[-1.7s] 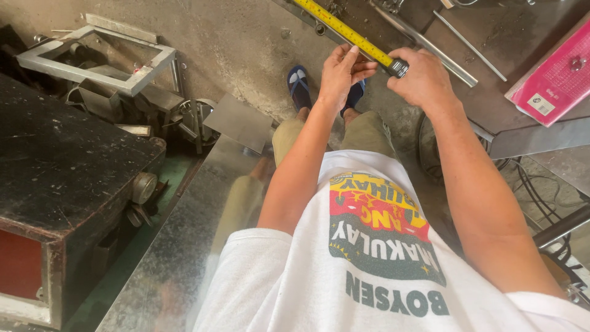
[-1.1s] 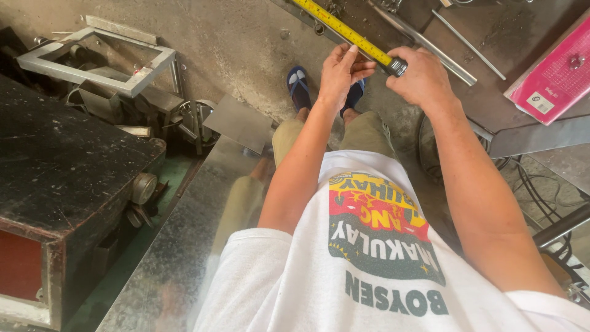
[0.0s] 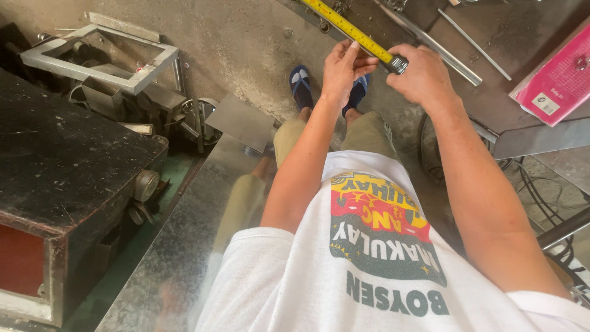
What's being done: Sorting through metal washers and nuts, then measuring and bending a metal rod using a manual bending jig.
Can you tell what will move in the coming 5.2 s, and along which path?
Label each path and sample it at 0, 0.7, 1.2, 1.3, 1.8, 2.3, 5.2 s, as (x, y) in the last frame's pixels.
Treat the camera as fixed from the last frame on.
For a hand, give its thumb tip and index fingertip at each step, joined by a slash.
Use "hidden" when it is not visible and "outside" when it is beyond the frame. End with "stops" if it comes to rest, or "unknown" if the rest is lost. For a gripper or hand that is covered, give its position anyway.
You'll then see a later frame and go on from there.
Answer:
black tape measure with yellow blade: (400, 65) (399, 65) (399, 65) (401, 64) (508, 58) (500, 71) (500, 71)
thin steel rod: (318, 20) (318, 20) (318, 17) (320, 16) (326, 24) (332, 25) outside
left hand: (354, 42)/(361, 41) (354, 42)/(361, 41) (356, 43)/(362, 41) (357, 43)/(364, 42) (351, 44)/(358, 43) (352, 42)/(359, 42) outside/(357, 13)
right hand: (392, 80)/(392, 53) (392, 80)/(393, 54) (391, 78)/(392, 53) (391, 77)/(393, 51) (486, 74)/(517, 44) (444, 66)/(449, 52) unknown

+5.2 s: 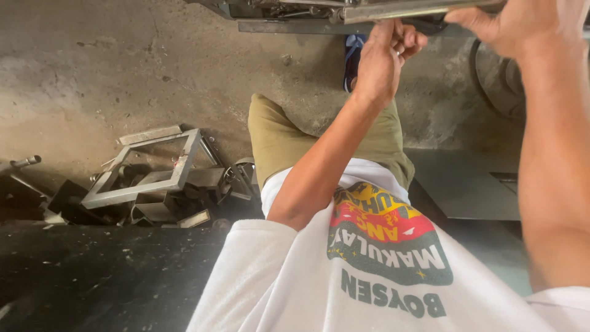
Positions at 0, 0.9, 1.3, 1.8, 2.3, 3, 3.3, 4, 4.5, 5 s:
thin steel rod: (341, 5) (365, 85) (365, 85) (362, 84) (362, 83) (357, 81) (358, 75) (353, 85) (350, 92) (355, 81)
steel bending bar with two pins: hidden (457, 70) (458, 69) (455, 84) (454, 79) (439, 90) (443, 90) (447, 89) (439, 112) (438, 105)
left hand: (384, 18)/(395, 37) (397, 95)/(412, 99) (396, 89)/(414, 96) (396, 90)/(412, 101) (396, 89)/(412, 99) (386, 86)/(407, 97) (390, 84)/(406, 91) (389, 77)/(395, 99) (384, 104)/(390, 124) (391, 96)/(395, 114)

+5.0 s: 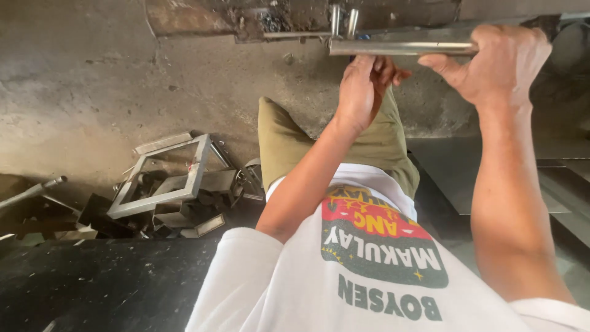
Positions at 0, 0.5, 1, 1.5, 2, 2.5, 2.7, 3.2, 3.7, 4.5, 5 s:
thin steel rod: (327, 34) (324, 22) (364, 52) (382, 75) (372, 61) (378, 62) (379, 61) (376, 59) (368, 50) (350, 26) (360, 34)
steel bending bar with two pins: (418, 48) (414, 48) (457, 34) outside (493, 3) (468, 47) (470, 51) (462, 41) (439, 62) (436, 44) (428, 71)
left hand: (371, 48)/(377, 70) (369, 42)/(375, 64) (403, 70)/(418, 72) (430, 86)/(445, 82) (409, 68)/(426, 63) (411, 70)/(430, 70) (413, 70)/(432, 74) (416, 69)/(434, 72) (406, 71)/(421, 79) (394, 44)/(400, 59) (392, 65)/(405, 77)
right hand: (433, 70)/(488, 69) (430, 70)/(484, 73) (482, 53)/(528, 51) (507, 10)/outside (551, 30)/(572, 27) (529, 52)/(545, 49) (529, 54)/(545, 46) (528, 35)/(550, 27) (493, 67)/(502, 66) (500, 56)/(496, 51) (478, 84)/(484, 88)

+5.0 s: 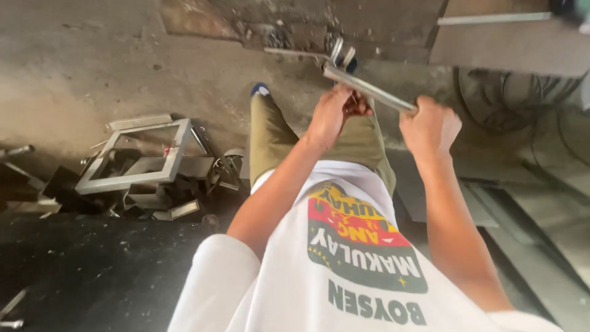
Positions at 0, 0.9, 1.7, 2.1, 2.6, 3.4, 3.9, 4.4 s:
thin steel rod: (323, 57) (349, 78) (351, 110) (325, 149) (362, 139) (429, 104) (410, 117) (408, 88)
steel bending bar with two pins: (378, 94) (425, 56) (431, 62) stops
left hand: (348, 86)/(357, 97) (382, 94)/(392, 96) (370, 110)/(385, 97) (298, 114)/(325, 128) (340, 101)/(352, 130) (429, 109)/(440, 102) (376, 113)/(374, 112) (381, 91)/(382, 89)
right hand: (415, 109)/(419, 112) (461, 80)/(476, 71) (400, 136)/(402, 128) (376, 175)/(380, 170) (398, 178)/(402, 159) (446, 119)/(439, 117) (445, 120)/(418, 133) (457, 110)/(458, 102)

